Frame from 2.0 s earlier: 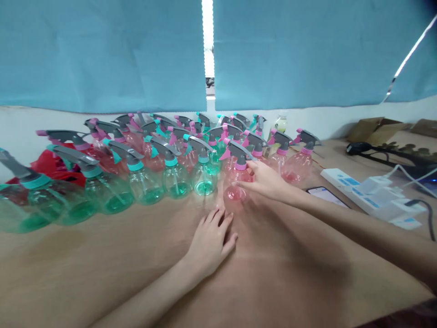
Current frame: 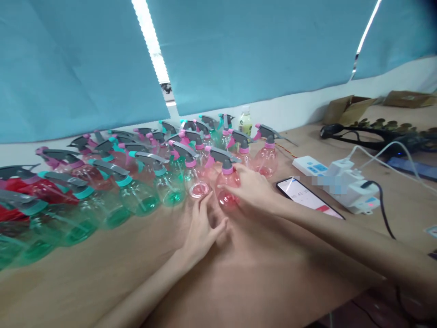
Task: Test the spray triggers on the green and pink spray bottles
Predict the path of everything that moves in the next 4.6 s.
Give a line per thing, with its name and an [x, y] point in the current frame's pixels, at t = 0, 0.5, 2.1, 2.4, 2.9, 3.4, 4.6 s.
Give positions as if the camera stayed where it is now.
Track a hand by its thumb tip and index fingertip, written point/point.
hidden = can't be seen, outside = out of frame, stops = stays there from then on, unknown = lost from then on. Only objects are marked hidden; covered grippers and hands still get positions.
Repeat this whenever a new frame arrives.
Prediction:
pink spray bottle with grey head: [227, 182] [253, 220] [228, 221] [219, 221] [213, 218] [221, 215] [214, 215]
left hand: [223, 217]/[214, 194] [255, 242]/[239, 204] [214, 251]/[214, 226] stops
right hand: [222, 185]/[230, 168] [239, 224]/[238, 202] [237, 207]/[228, 206] [232, 207]/[224, 204] [221, 201]/[218, 199] [220, 204]/[221, 205] [227, 208]/[220, 207]

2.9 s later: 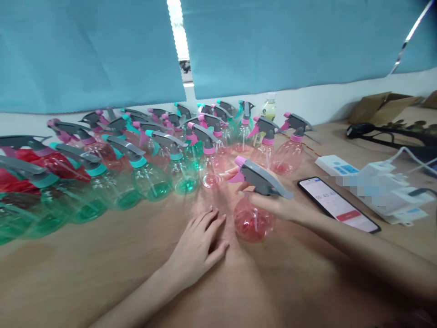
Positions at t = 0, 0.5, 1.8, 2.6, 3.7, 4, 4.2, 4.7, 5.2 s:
right hand: [245, 192]/[242, 189] [241, 195]/[241, 196] [251, 200]/[244, 198] [249, 200]/[241, 197] [247, 201]/[230, 188] [248, 200]/[227, 184] [249, 200]/[234, 192] [249, 200]/[242, 197] [249, 197]/[239, 195]

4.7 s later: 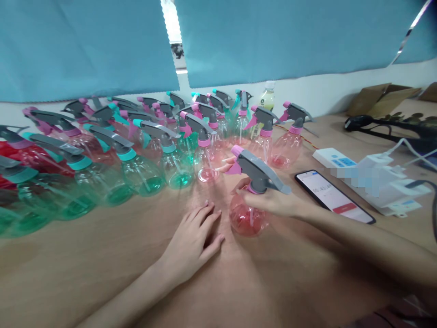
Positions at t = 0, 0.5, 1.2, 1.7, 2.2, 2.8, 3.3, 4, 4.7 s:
right hand: [245, 194]/[238, 191] [245, 192]/[234, 190] [244, 193]/[231, 189] [244, 194]/[234, 187] [244, 194]/[235, 188] [245, 195]/[235, 191] [245, 194]/[236, 193] [246, 194]/[242, 193] [237, 187]/[237, 187]

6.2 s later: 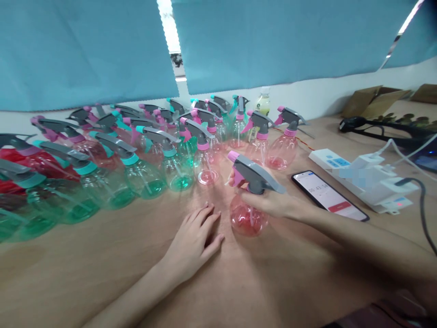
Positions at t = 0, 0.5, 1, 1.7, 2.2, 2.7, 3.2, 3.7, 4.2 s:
pink spray bottle with grey head: [251, 202] [251, 202] [251, 204] [236, 162] [232, 154] stops
pink spray bottle with grey head: [259, 146] [259, 146] [259, 146] [259, 146] [259, 146] [259, 146] [271, 140] [287, 145] [291, 168]
left hand: [221, 235]/[220, 216] [222, 233]/[221, 214] [222, 231]/[222, 213] [221, 231]/[221, 214] [221, 222]/[224, 208] [239, 204]/[244, 198] [242, 201]/[247, 196] [253, 204]/[254, 192] [252, 205]/[242, 176]
right hand: [240, 189]/[237, 185] [234, 190]/[225, 166] [243, 218]/[239, 177] [231, 164]/[237, 147] [227, 157]/[237, 139] [262, 151]/[268, 142] [249, 147]/[259, 142] [260, 156]/[262, 147] [259, 182]/[257, 163]

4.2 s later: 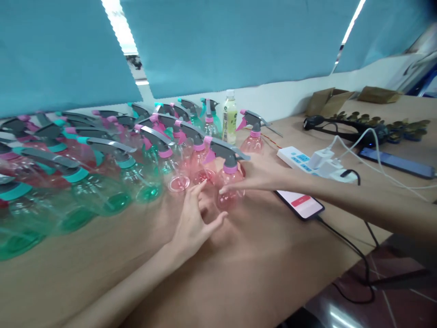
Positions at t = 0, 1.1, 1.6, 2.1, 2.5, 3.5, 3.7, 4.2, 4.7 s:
pink spray bottle with grey head: [231, 180] hidden hidden hidden [131, 251] [125, 239] [126, 240] [133, 235] [148, 230]
left hand: [221, 213]/[208, 184] [202, 262]/[199, 224] [190, 250]/[188, 221] stops
right hand: [223, 190]/[223, 170] [203, 225]/[216, 222] unknown

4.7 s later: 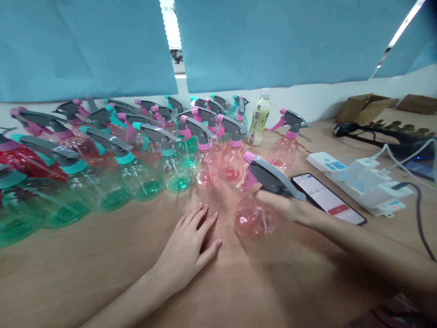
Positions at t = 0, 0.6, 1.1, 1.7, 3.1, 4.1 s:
right hand: [252, 194]/[257, 194] [254, 195]/[231, 172] [253, 194]/[244, 191] unknown

